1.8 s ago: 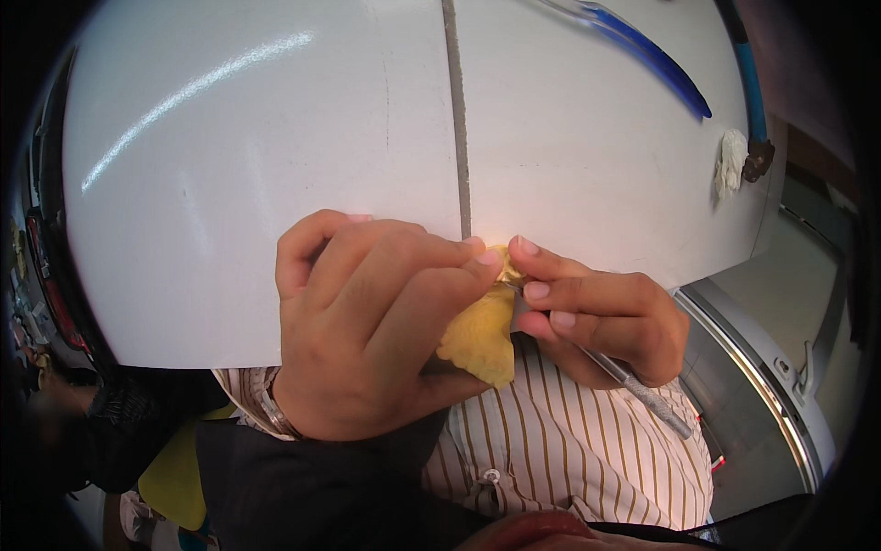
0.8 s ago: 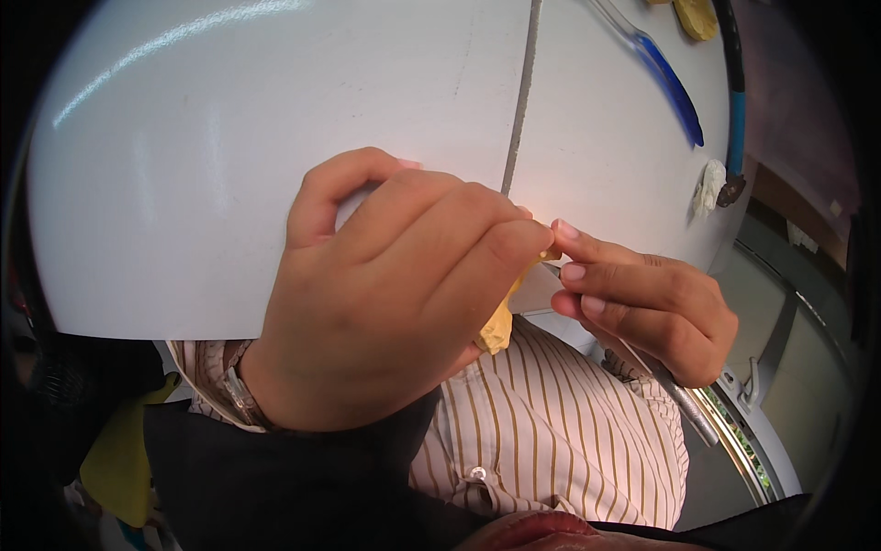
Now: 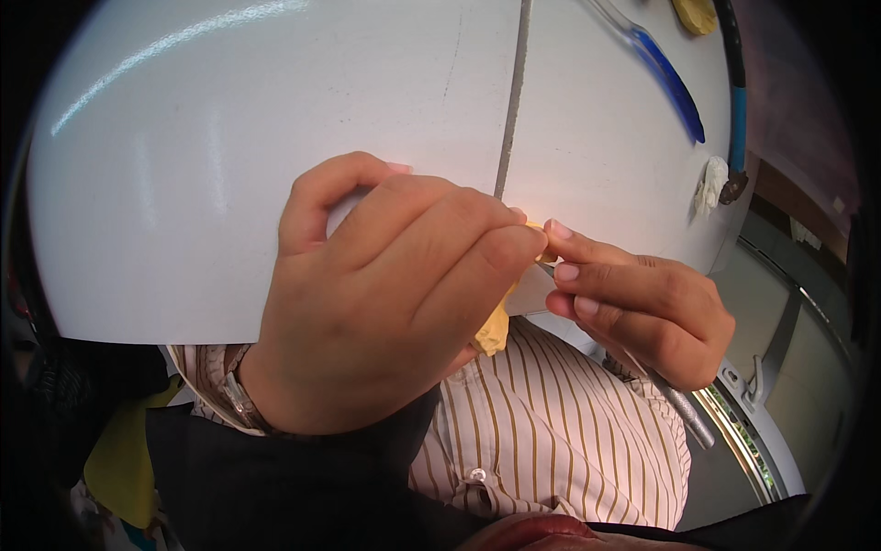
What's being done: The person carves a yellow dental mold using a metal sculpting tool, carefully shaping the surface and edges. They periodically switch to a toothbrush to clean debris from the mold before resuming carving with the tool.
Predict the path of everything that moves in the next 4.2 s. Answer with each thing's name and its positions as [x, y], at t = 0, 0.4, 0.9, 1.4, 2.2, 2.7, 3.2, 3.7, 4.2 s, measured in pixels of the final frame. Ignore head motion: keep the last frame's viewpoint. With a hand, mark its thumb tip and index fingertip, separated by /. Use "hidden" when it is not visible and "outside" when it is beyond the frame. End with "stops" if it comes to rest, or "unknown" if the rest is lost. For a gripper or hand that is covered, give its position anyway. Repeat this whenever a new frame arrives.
yellow dental mold: [496, 317] [495, 315] [494, 320] [494, 321] [492, 297] [485, 310] stops
metal sculpting knife: [636, 358] [644, 345] [640, 351] [631, 358] [648, 313] [641, 328] [646, 332] [641, 349] [644, 348]
left hand: [476, 308]/[519, 240] [474, 305]/[519, 240] [479, 307]/[519, 240] [481, 307]/[516, 239] [493, 361]/[506, 226] [492, 383]/[490, 239] [487, 385]/[491, 239] [492, 372]/[504, 241] [491, 374]/[503, 243]
right hand: [555, 294]/[587, 302] [549, 294]/[593, 297] [551, 292]/[593, 301] [547, 294]/[586, 304] [553, 282]/[592, 279] [536, 303]/[595, 295] [534, 304]/[591, 293] [541, 296]/[586, 305] [540, 300]/[582, 298]

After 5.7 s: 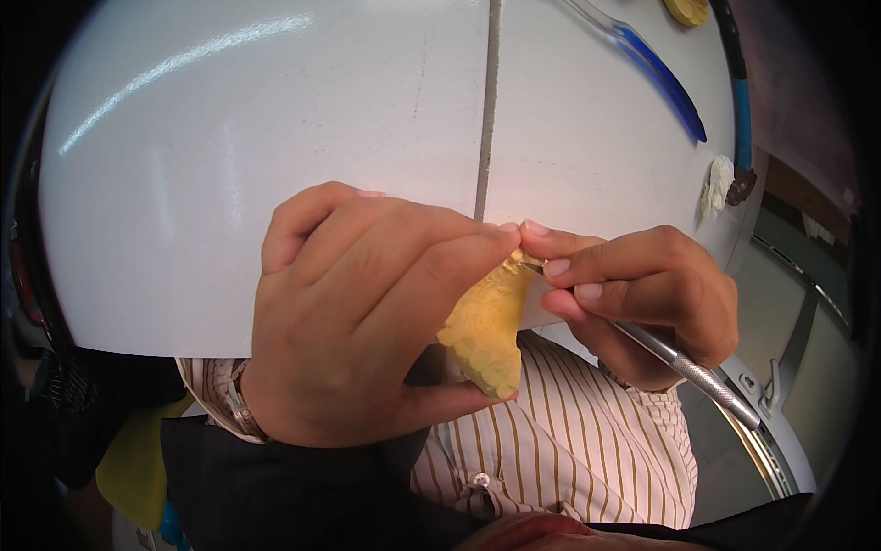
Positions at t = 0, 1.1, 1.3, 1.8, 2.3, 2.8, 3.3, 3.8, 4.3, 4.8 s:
right hand: [539, 290]/[579, 294] [540, 304]/[576, 309] [536, 297]/[582, 300] [532, 305]/[582, 303] [536, 305]/[575, 303] [540, 308]/[574, 303] [540, 299]/[577, 300] [540, 308]/[582, 298] stops

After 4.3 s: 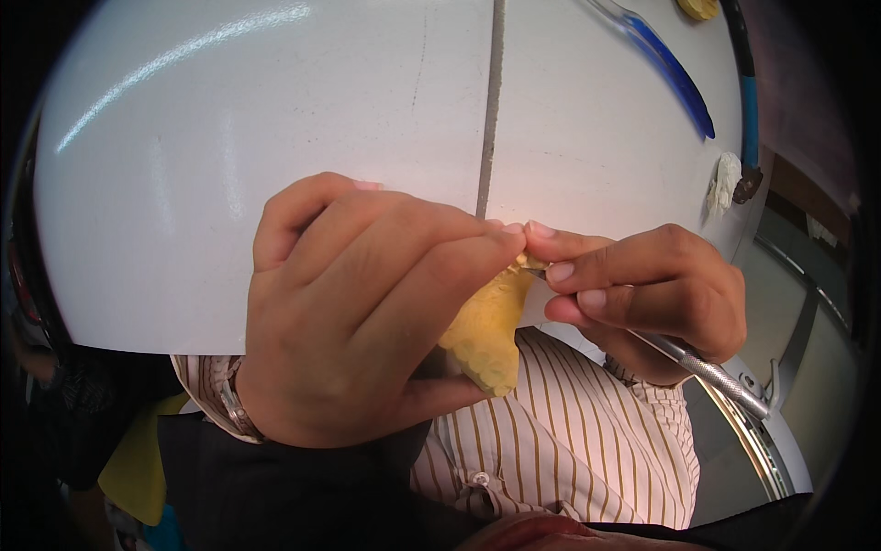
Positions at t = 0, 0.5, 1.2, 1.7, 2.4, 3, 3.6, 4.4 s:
yellow dental mold: [489, 318] [487, 321] [488, 313] [490, 310] [487, 316] [483, 318] [483, 322] [475, 277]
metal sculpting knife: [654, 340] [654, 345] [640, 352] [641, 330] [640, 327] [616, 349] [622, 343] [594, 209]
left hand: [496, 373]/[504, 246] [495, 375]/[498, 248] [501, 372]/[504, 240] [501, 372]/[506, 237] [502, 375]/[503, 241] [493, 376]/[495, 243] [493, 377]/[505, 246] [463, 334]/[505, 221]
right hand: [547, 308]/[585, 300] [546, 310]/[589, 298] [544, 298]/[579, 301] [546, 301]/[591, 302] [539, 301]/[588, 303] [527, 302]/[569, 311] [536, 319]/[590, 314] [628, 174]/[627, 140]

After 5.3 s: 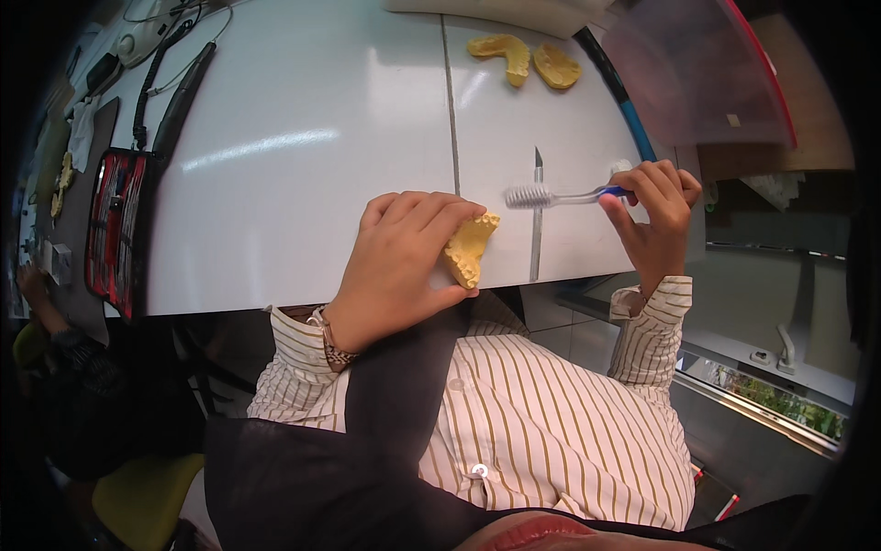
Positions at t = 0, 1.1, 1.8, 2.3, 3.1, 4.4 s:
yellow dental mold: [469, 248] [473, 250] [469, 251] [469, 247] [465, 232] [447, 205]
blue and clear toothbrush: [585, 197] [563, 217] [554, 212] [566, 218] [561, 204] [524, 197]
left hand: [466, 289]/[478, 212] [473, 292]/[483, 215] [470, 289]/[478, 212] [471, 291]/[475, 214] [474, 275]/[466, 199] [456, 247]/[430, 139]
right hand: [584, 202]/[615, 192] [549, 226]/[592, 214] [546, 220]/[587, 199] [558, 224]/[595, 223] [552, 207]/[579, 213] [527, 198]/[554, 197]

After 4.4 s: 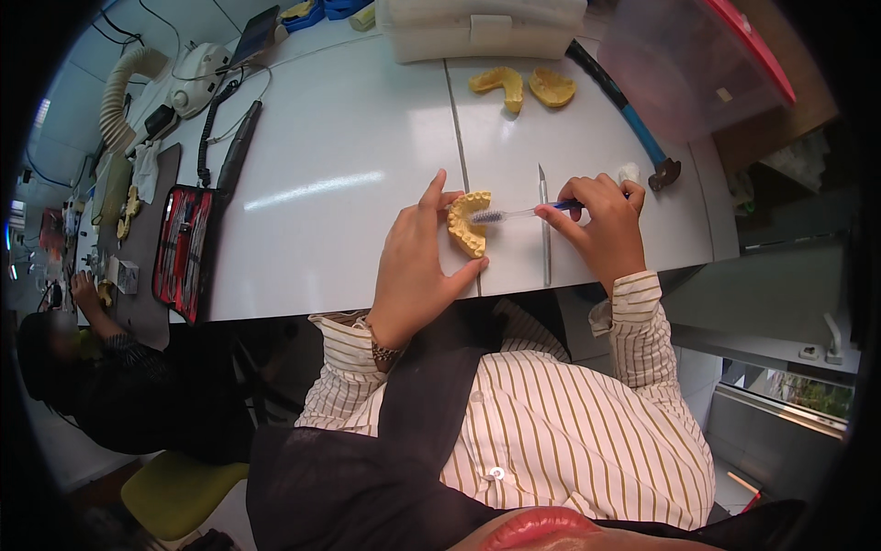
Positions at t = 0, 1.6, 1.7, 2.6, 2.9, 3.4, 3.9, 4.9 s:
yellow dental mold: [465, 225] [475, 228] [477, 229] [481, 230] [481, 225] [472, 231] [478, 230] [487, 240]
metal sculpting knife: [545, 226] [545, 226] [547, 220] [529, 187] [531, 173] [531, 156] stops
blue and clear toothbrush: [537, 211] [538, 125] stops
left hand: [480, 263]/[441, 168] [482, 267]/[464, 197] [483, 268]/[466, 197] [485, 275]/[469, 195] [486, 271]/[462, 180] [479, 277]/[459, 198] [481, 276]/[468, 201] [483, 275]/[474, 211]
right hand: [539, 211]/[567, 208] [550, 210]/[548, 187] [547, 218]/[543, 194] [529, 203]/[520, 184] [533, 201]/[522, 171] [484, 267]/[478, 197] [488, 261]/[478, 196] [495, 269]/[482, 207]

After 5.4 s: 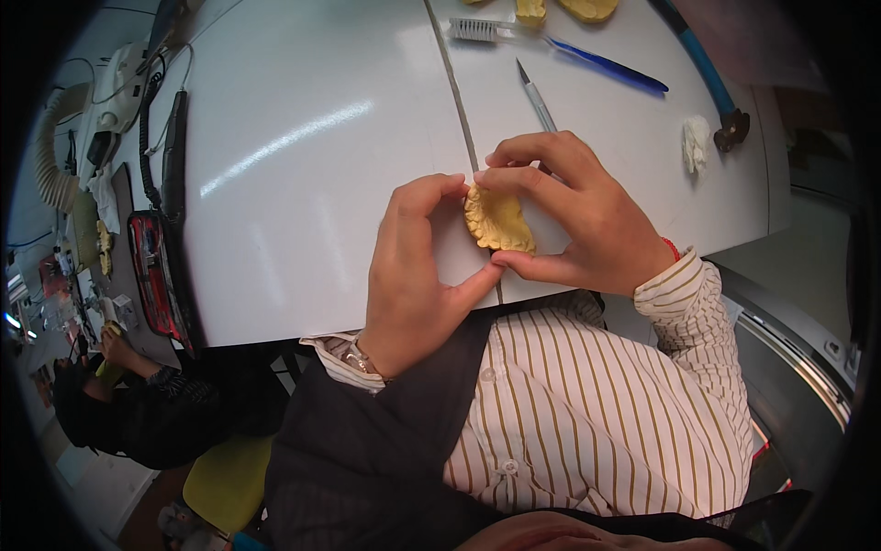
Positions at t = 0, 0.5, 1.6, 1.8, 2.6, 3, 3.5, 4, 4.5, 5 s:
yellow dental mold: [498, 220] [499, 224] [504, 188] [502, 188] [498, 142] [501, 133] [496, 127] [496, 129] [458, 82] [499, 84]
left hand: [494, 258]/[466, 185] [502, 266]/[477, 187] [467, 241]/[474, 169] [469, 237]/[469, 164] [327, 488]/[356, 501] outside outside outside [502, 57]/[494, 8] [507, 87]/[505, 60]
right hand: [507, 252]/[490, 182] [527, 217]/[508, 179] [534, 204]/[521, 158] [530, 200]/[514, 152] [530, 153]/[521, 107] [528, 138]/[520, 106] [518, 141]/[518, 105] [517, 132]/[513, 104] [485, 72]/[488, 55] [508, 90]/[529, 72]

